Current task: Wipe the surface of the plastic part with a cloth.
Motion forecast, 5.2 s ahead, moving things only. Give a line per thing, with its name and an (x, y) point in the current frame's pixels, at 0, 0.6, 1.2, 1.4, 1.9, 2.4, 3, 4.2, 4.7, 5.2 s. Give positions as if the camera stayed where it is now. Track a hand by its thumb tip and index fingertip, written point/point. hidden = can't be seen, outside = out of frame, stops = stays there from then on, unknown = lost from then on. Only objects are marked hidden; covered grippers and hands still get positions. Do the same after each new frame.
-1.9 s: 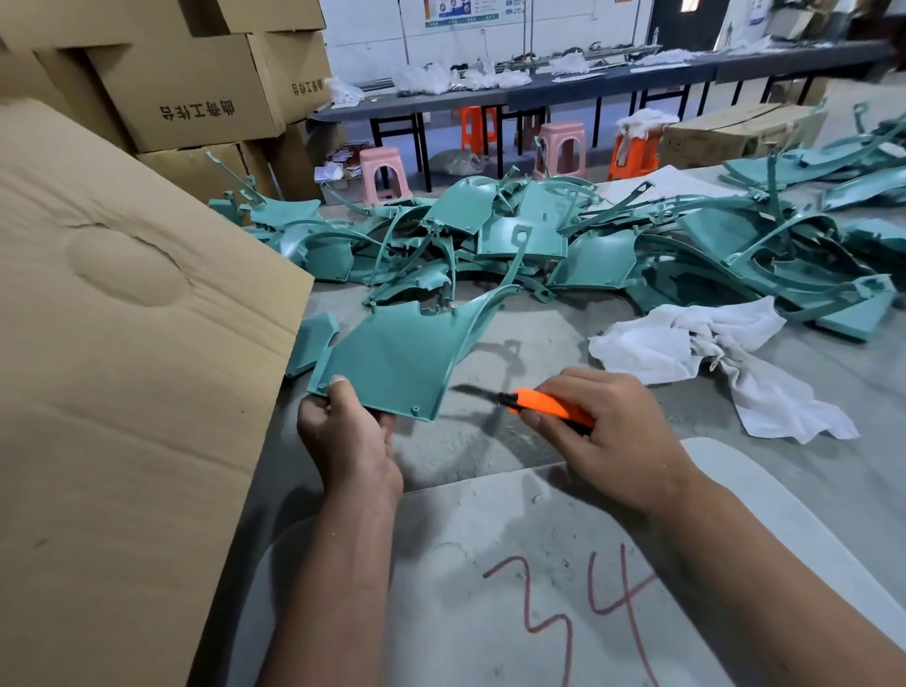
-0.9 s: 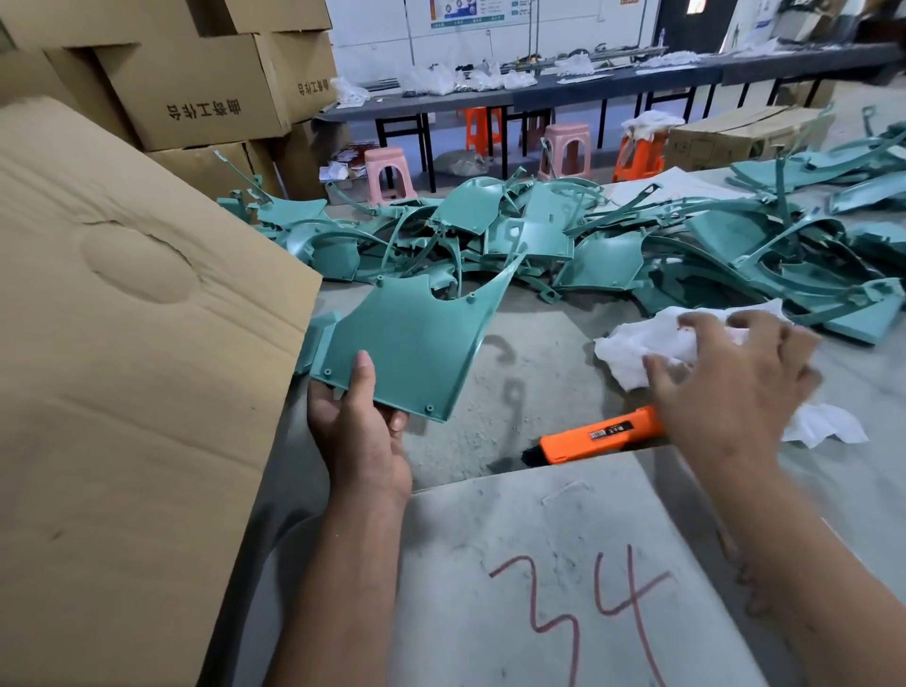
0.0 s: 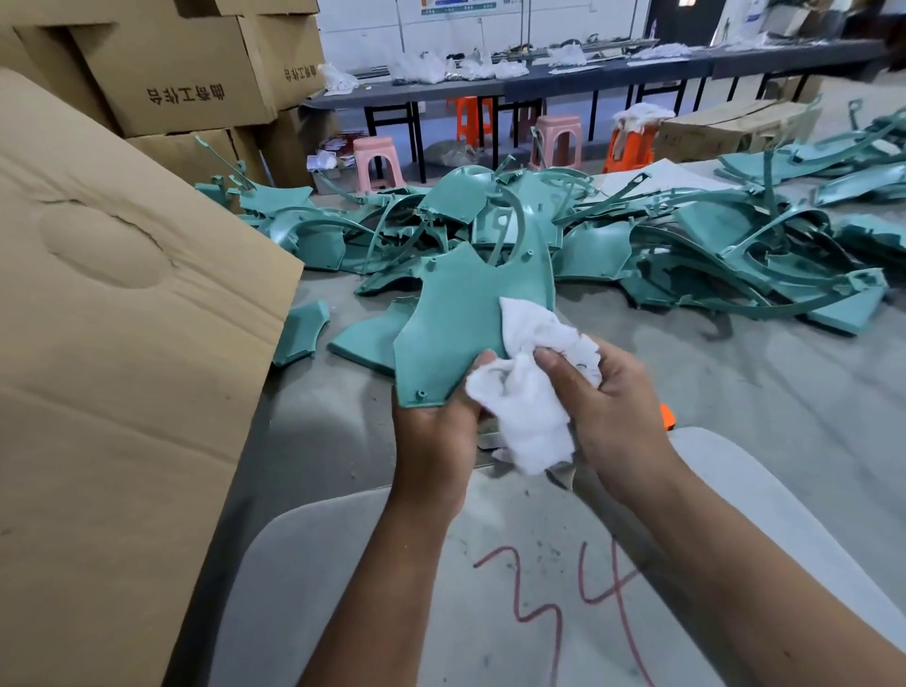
teal plastic part: (464, 323) (507, 342) (503, 342) (506, 346) (511, 344) (471, 334) (395, 354) (416, 362) (423, 361) (405, 360)
orange utility knife: (662, 416) (662, 416) (662, 416) (662, 416) (662, 416) (662, 416) (601, 334) (544, 365) (552, 360) (554, 354)
white cloth: (535, 382) (629, 352) (611, 382) (607, 384) (607, 388) (721, 295) (659, 362) stops
left hand: (493, 353)/(461, 322) (504, 376)/(496, 343) (495, 374)/(490, 336) (500, 377)/(501, 346) (504, 375)/(501, 339) (469, 364)/(451, 330) (387, 370)/(383, 354) (395, 377)/(386, 334) (400, 381)/(395, 355) (381, 378)/(378, 332)
right hand: (544, 355)/(534, 358) (659, 336)/(659, 297) (587, 328)/(583, 328) (587, 333)/(581, 333) (590, 337)/(594, 342) (618, 347)/(636, 330) (585, 347)/(613, 338) (538, 365)/(540, 359) (541, 364)/(543, 352) (552, 356)/(545, 360)

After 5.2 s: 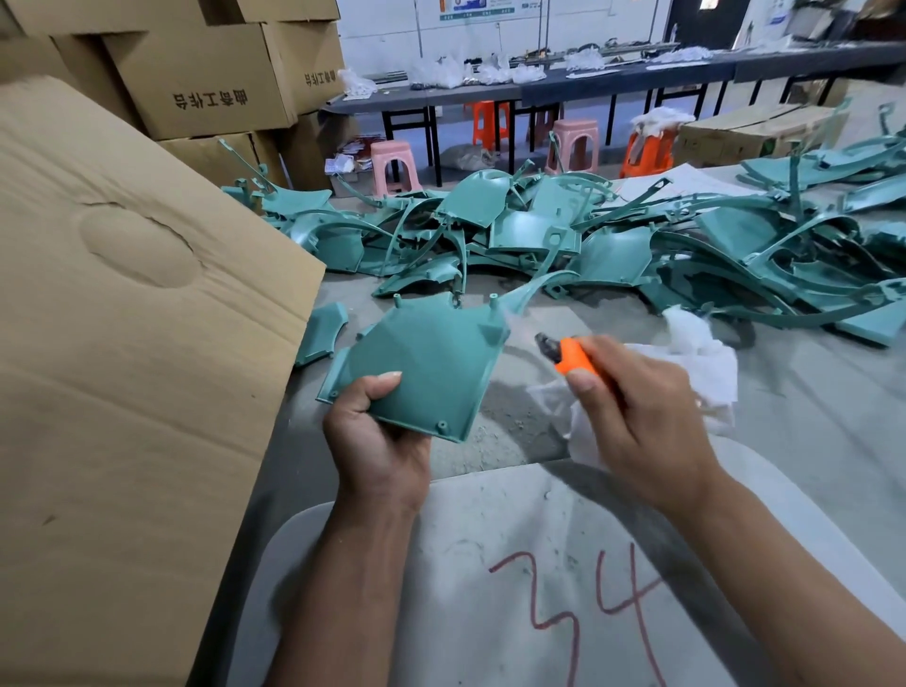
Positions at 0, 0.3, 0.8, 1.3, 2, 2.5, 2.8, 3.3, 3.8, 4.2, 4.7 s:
teal plastic part: (425, 363) (428, 363) (408, 362) (423, 363) (397, 365) (405, 331) (410, 331) (467, 358) (532, 388) (499, 348) (514, 384)
orange utility knife: (578, 360) (556, 374) (626, 336) (549, 371) (627, 334) (552, 450) stops
white cloth: (682, 374) (682, 374) (682, 374) (682, 374) (682, 374) (612, 386) (629, 398) (646, 376) (670, 344) (553, 404) (610, 361)
left hand: (400, 380)/(398, 334) (409, 380)/(400, 334) (381, 379)/(378, 338) (405, 379)/(401, 335) (366, 379)/(362, 327) (394, 363)/(373, 322) (400, 362)/(369, 320) unknown
right hand: (572, 362)/(564, 365) (545, 380)/(547, 374) (626, 334)/(628, 339) (547, 375)/(548, 370) (624, 328)/(626, 339) (621, 339)/(626, 327) (662, 388)/(660, 365) unknown

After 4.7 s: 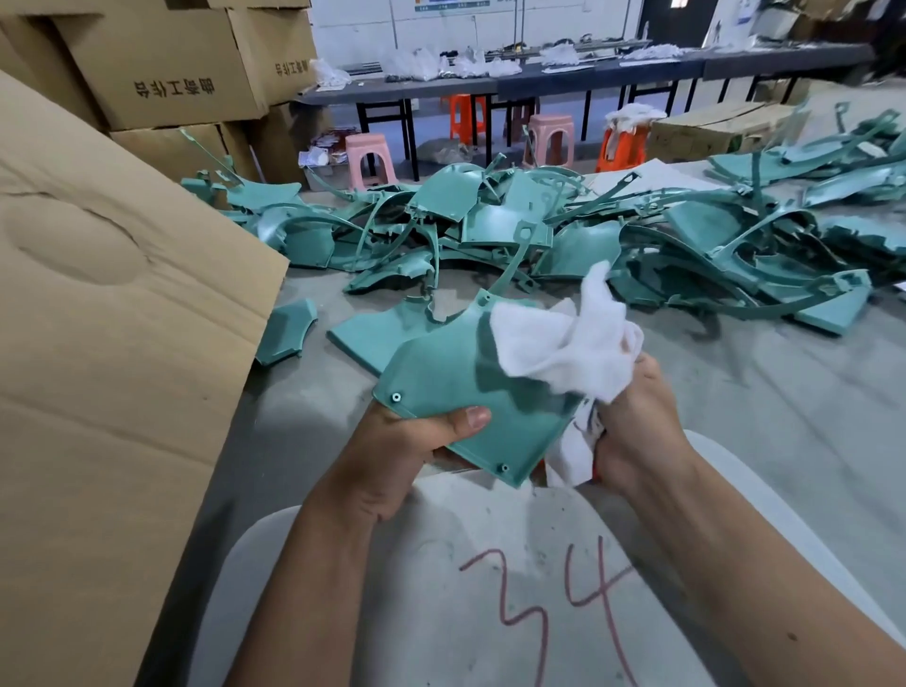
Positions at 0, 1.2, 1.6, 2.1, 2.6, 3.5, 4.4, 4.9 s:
teal plastic part: (481, 380) (435, 363) (448, 373) (448, 396) (402, 402) (411, 406) (403, 403) (362, 397)
white cloth: (573, 354) (650, 304) (563, 357) (690, 284) (465, 417) (491, 392) (499, 382) (560, 338)
left hand: (486, 414)/(480, 359) (430, 390)/(428, 350) (467, 421)/(462, 360) (430, 383)/(435, 393) (389, 393)/(388, 400) (378, 397)/(382, 395) (361, 382)/(364, 395) (317, 375)/(327, 387)
right hand: (566, 317)/(564, 334) (605, 317)/(598, 311) (570, 325)/(557, 344) (633, 306)/(676, 269) (450, 428)/(457, 437) (503, 399)/(518, 436) (516, 402)/(527, 418) (557, 352)/(561, 322)

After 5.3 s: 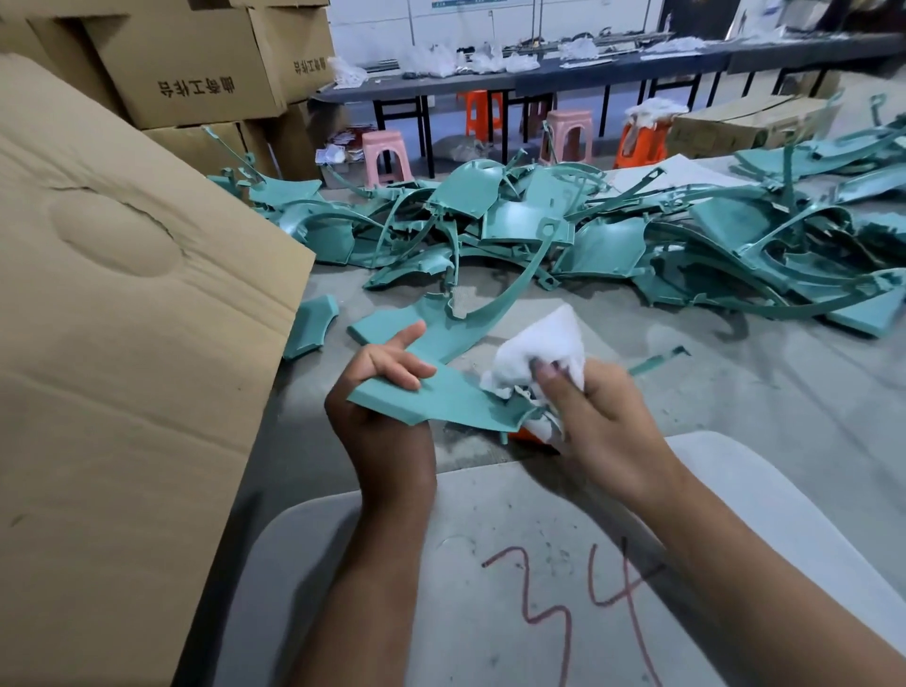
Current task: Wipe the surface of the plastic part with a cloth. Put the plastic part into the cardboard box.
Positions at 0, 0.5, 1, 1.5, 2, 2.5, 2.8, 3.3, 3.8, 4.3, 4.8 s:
teal plastic part: (442, 398) (436, 385) (611, 267) (552, 287) (492, 354) (523, 417) (503, 339) (514, 342) (492, 306) (513, 321) (555, 331)
white cloth: (541, 358) (542, 348) (757, 276) (586, 384) (663, 333) (561, 330) (645, 332) (621, 327) (575, 342) (611, 324) (665, 322)
left hand: (404, 359)/(413, 368) (409, 368)/(419, 375) (496, 361)/(459, 314) (468, 340)/(409, 290) (407, 334)/(386, 355) (461, 365)/(426, 399) (400, 335)/(390, 387) (426, 343)/(416, 392) (396, 313)/(386, 377) (399, 333)/(413, 367) (431, 311)/(450, 326)
right hand: (531, 358)/(521, 409) (515, 381)/(491, 334) (685, 266)/(701, 238) (592, 329)/(568, 346) (666, 309)/(654, 300) (559, 341)/(566, 357) (676, 295)/(663, 357) (601, 321)/(584, 362) (552, 349)/(584, 385) (585, 361)/(617, 339) (664, 365)/(675, 352)

